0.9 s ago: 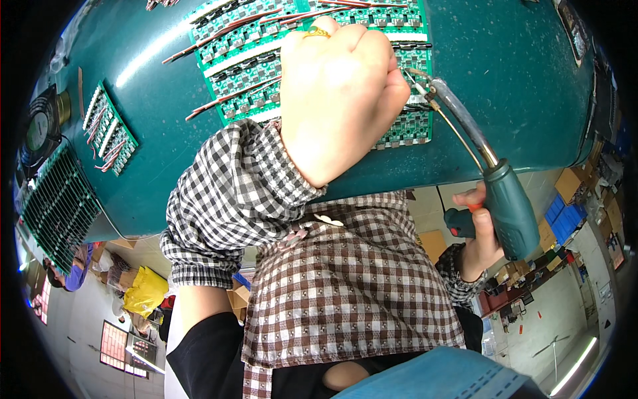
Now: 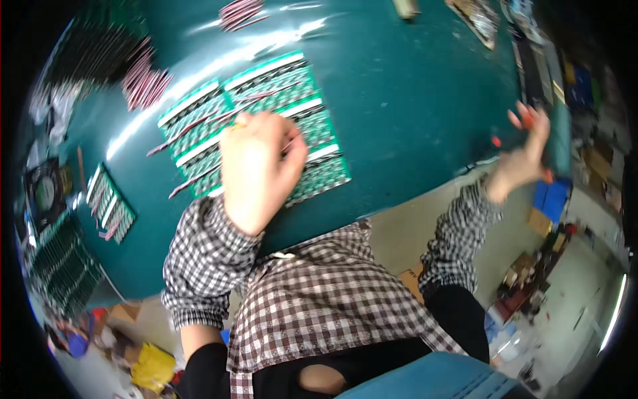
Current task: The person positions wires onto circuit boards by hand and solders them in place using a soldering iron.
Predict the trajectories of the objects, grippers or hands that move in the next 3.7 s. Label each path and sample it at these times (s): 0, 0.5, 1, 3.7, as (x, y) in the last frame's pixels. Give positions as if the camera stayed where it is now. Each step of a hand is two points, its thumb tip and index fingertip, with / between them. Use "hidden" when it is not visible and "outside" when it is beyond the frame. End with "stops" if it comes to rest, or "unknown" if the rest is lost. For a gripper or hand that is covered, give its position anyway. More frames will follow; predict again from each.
dark green soldering gun: (554, 128) (446, 168) (429, 173) (430, 178)
right hand: (537, 121)/(535, 108) (448, 200)/(436, 175) (424, 209)/(419, 182) (422, 215)/(422, 183)

